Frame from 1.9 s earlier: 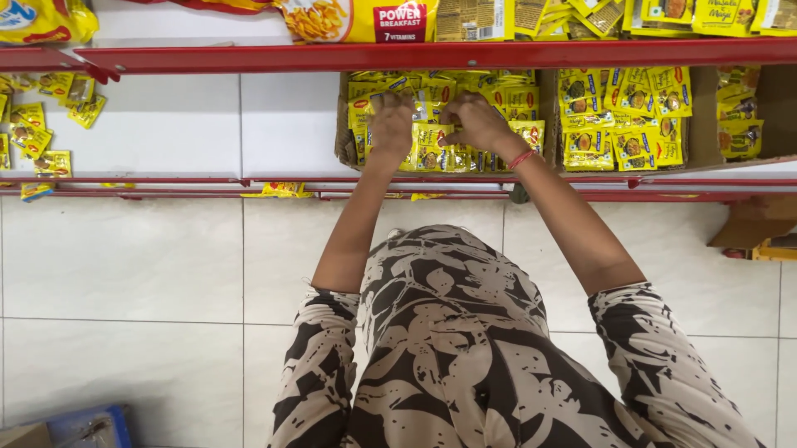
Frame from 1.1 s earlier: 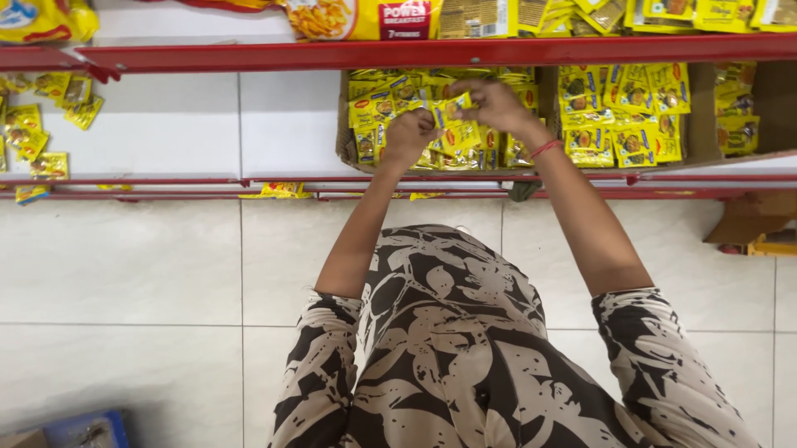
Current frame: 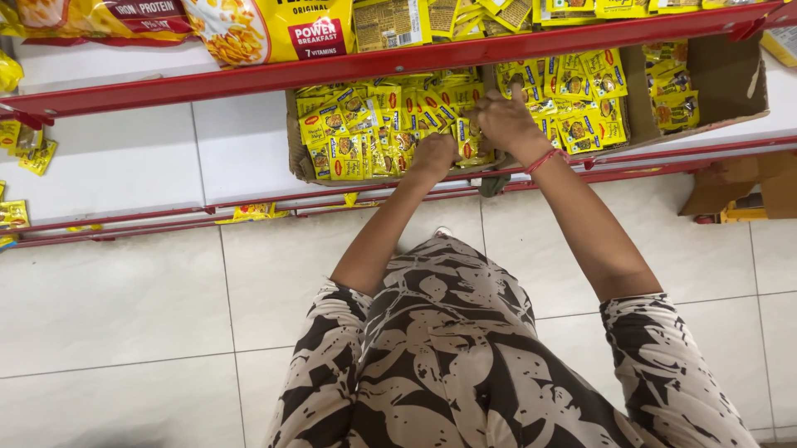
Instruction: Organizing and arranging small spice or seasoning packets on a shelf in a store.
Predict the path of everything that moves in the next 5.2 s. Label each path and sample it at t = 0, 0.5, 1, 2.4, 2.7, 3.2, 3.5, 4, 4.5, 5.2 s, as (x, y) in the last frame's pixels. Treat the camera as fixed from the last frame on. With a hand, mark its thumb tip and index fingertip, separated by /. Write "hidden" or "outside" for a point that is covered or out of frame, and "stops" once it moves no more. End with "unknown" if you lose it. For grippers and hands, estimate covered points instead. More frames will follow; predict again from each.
yellow Maggi seasoning sachet: hidden hidden (373, 139) (454, 130) (452, 125) (464, 135) (467, 140) hidden hidden hidden
yellow Maggi seasoning sachet: hidden hidden hidden hidden hidden hidden hidden (418, 124) (447, 128) (449, 124)
left hand: (460, 158)/(452, 154) (407, 148)/(405, 144) (367, 151)/(343, 138) (449, 135)/(442, 122) (454, 140)/(445, 113) (455, 151)/(452, 145) (451, 152)/(446, 148) (400, 130)/(399, 124) (440, 149)/(437, 108) (455, 148)/(448, 122)
right hand: (484, 156)/(466, 115) (406, 149)/(398, 119) (371, 151)/(391, 138) (471, 148)/(453, 107) (473, 142)/(453, 100) (475, 148)/(458, 98) (480, 138)/(464, 113) (434, 142)/(423, 113) (467, 124)/(459, 113) (456, 127)/(460, 118)

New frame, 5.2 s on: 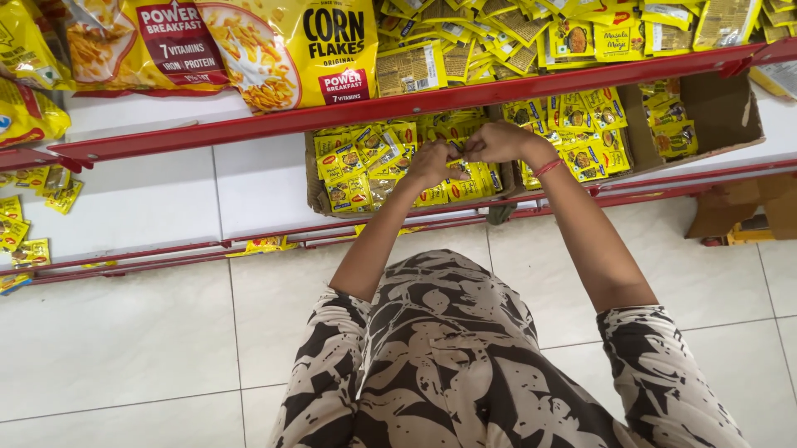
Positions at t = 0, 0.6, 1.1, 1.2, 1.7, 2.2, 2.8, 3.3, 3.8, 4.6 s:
yellow Maggi seasoning sachet: (458, 157) (448, 169) (448, 166) (449, 165) (454, 165) (457, 166) (439, 171) hidden hidden hidden
small stack of yellow seasoning sachets: hidden hidden hidden hidden hidden hidden hidden (374, 166) (390, 160) (382, 166)
left hand: (465, 179)/(457, 156) (440, 182)/(436, 162) (446, 184)/(443, 160) (445, 183)/(442, 159) (426, 182)/(460, 153) (453, 179)/(442, 159) (405, 198)/(414, 167) (362, 182)/(363, 155) (364, 177)/(362, 160) (359, 161)/(350, 147)
right hand: (466, 160)/(469, 151) (480, 182)/(459, 157) (495, 178)/(459, 152) (495, 182)/(460, 150) (489, 181)/(467, 149) (484, 187)/(466, 145) (458, 186)/(446, 159) (392, 185)/(390, 167) (394, 170)/(400, 152) (387, 172)/(396, 142)

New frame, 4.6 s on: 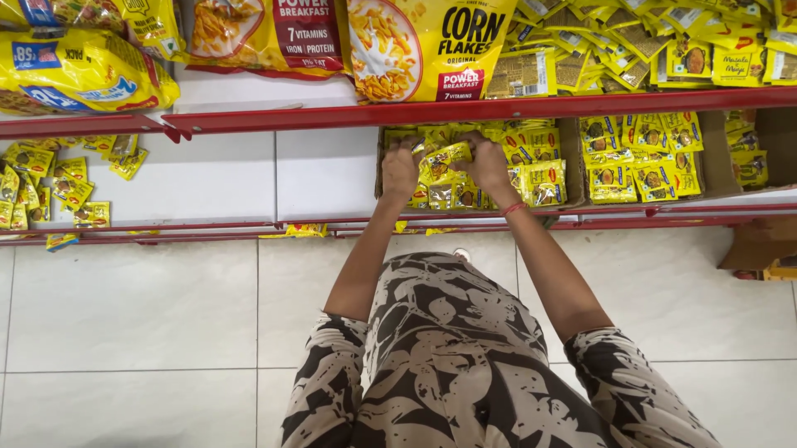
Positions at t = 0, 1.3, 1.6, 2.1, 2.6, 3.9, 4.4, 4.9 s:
small stack of yellow seasoning sachets: (443, 162) (444, 153) (462, 158) (466, 143) (501, 159) (523, 133) (525, 139) (521, 155)
left hand: (420, 154)/(414, 139) (439, 148)/(427, 139) (459, 153)/(434, 131) (494, 142)/(437, 132) (509, 159)/(511, 159) (521, 142)/(511, 135) (522, 152)/(506, 141) (512, 166)/(511, 140)
right hand: (450, 168)/(463, 139) (463, 150)/(465, 134) (473, 151)/(482, 135) (479, 171)/(477, 156) (500, 191)/(503, 127) (533, 166)/(533, 144) (539, 160)/(541, 153) (539, 153)/(539, 145)

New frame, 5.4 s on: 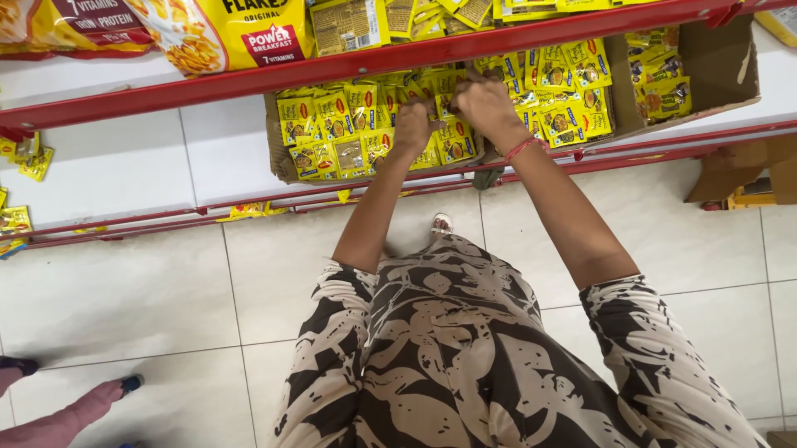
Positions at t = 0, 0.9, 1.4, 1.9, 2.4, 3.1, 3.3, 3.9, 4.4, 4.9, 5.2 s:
bunch of yellow seasoning sachets: hidden hidden hidden (375, 103) (386, 92) (385, 87) (392, 90) (396, 79) (392, 86) (378, 91) (377, 89)
left hand: (443, 126)/(437, 101) (392, 145)/(398, 123) (361, 118)/(350, 89) (350, 123)/(308, 89) (356, 109)/(332, 94) (345, 65)/(331, 60) (354, 60)/(347, 58) (378, 45)/(367, 42) (371, 50)/(359, 42) (358, 68)/(350, 62) (351, 82)/(346, 68)
right hand: (465, 109)/(465, 106) (427, 151)/(421, 121) (395, 108)/(399, 99) (375, 113)/(405, 92) (400, 98)/(414, 87) (424, 84)/(431, 64) (431, 44)/(433, 42) (416, 63)/(396, 50) (404, 76)/(401, 43) (388, 90)/(373, 57) (386, 71)/(393, 57)

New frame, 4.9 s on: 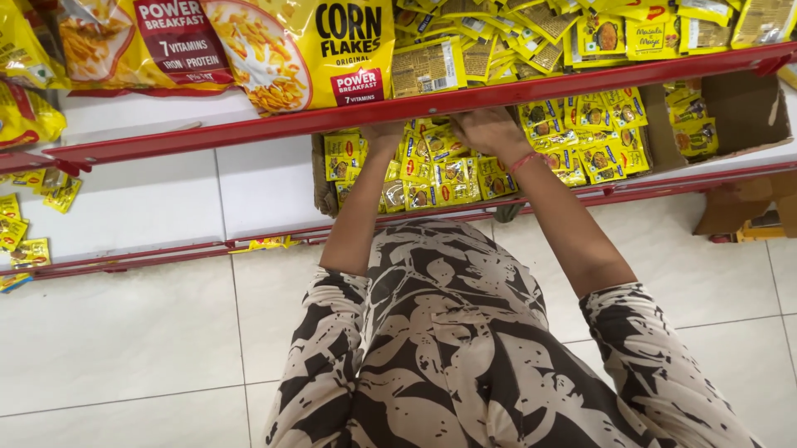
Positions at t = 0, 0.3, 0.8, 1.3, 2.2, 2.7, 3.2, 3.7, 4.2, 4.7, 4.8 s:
bunch of yellow seasoning sachets: (432, 133) (432, 132) (431, 135) (449, 123) (466, 135) (468, 138) (473, 140) (474, 136) (477, 136) hidden hidden
left hand: (408, 109)/(397, 103) (403, 122)/(397, 110) (412, 117)/(409, 120) (424, 121)/(422, 118) (461, 147)/(461, 139) (463, 145)/(456, 140) (463, 135)/(460, 135) (454, 140)/(462, 130) (455, 134)/(460, 125) (454, 141)/(461, 135) (451, 147)/(458, 138)
right hand: (454, 136)/(440, 105) (452, 118)/(457, 105) (437, 159)/(457, 147) (486, 111)/(486, 104) (481, 145)/(474, 133) (474, 151)/(490, 144) (478, 158)/(491, 151) (481, 151)/(483, 140) (492, 154)/(487, 129) (480, 150)/(478, 145) (474, 169)/(472, 160)

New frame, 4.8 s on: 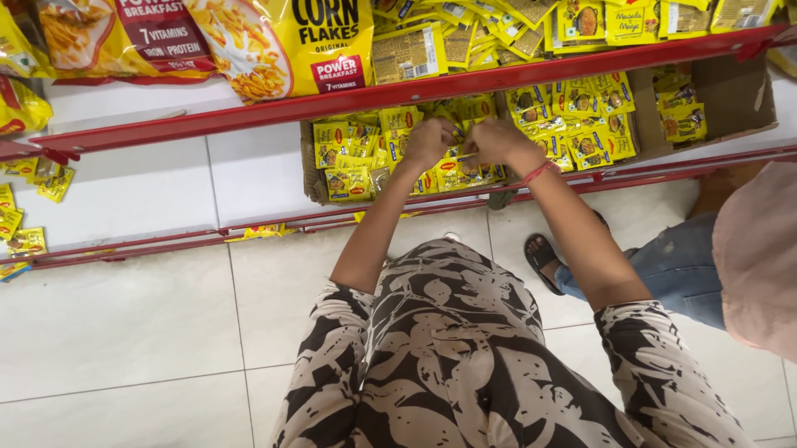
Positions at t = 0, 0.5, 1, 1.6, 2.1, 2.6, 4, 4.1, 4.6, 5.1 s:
yellow Maggi seasoning sachet: (463, 154) (473, 149) (474, 154) (484, 153) (481, 155) (478, 150) hidden hidden hidden hidden
yellow Maggi seasoning sachet: hidden hidden hidden hidden hidden hidden (441, 131) (441, 130) (437, 137) (430, 158)
left hand: (444, 138)/(452, 129) (446, 136)/(438, 143) (449, 154)/(453, 137) (467, 164)/(464, 165) (458, 162)/(459, 160) (465, 157)/(458, 128) (445, 121)/(437, 115) (446, 130)/(435, 123) (437, 150)/(428, 139) (424, 169)/(422, 146)
right hand: (468, 161)/(466, 151) (479, 155)/(475, 135) (479, 161)/(471, 133) (491, 158)/(495, 131) (479, 124)/(474, 128) (494, 122)/(486, 123) (453, 150)/(449, 131) (453, 148)/(449, 132) (450, 146)/(445, 140) (437, 176)/(436, 148)

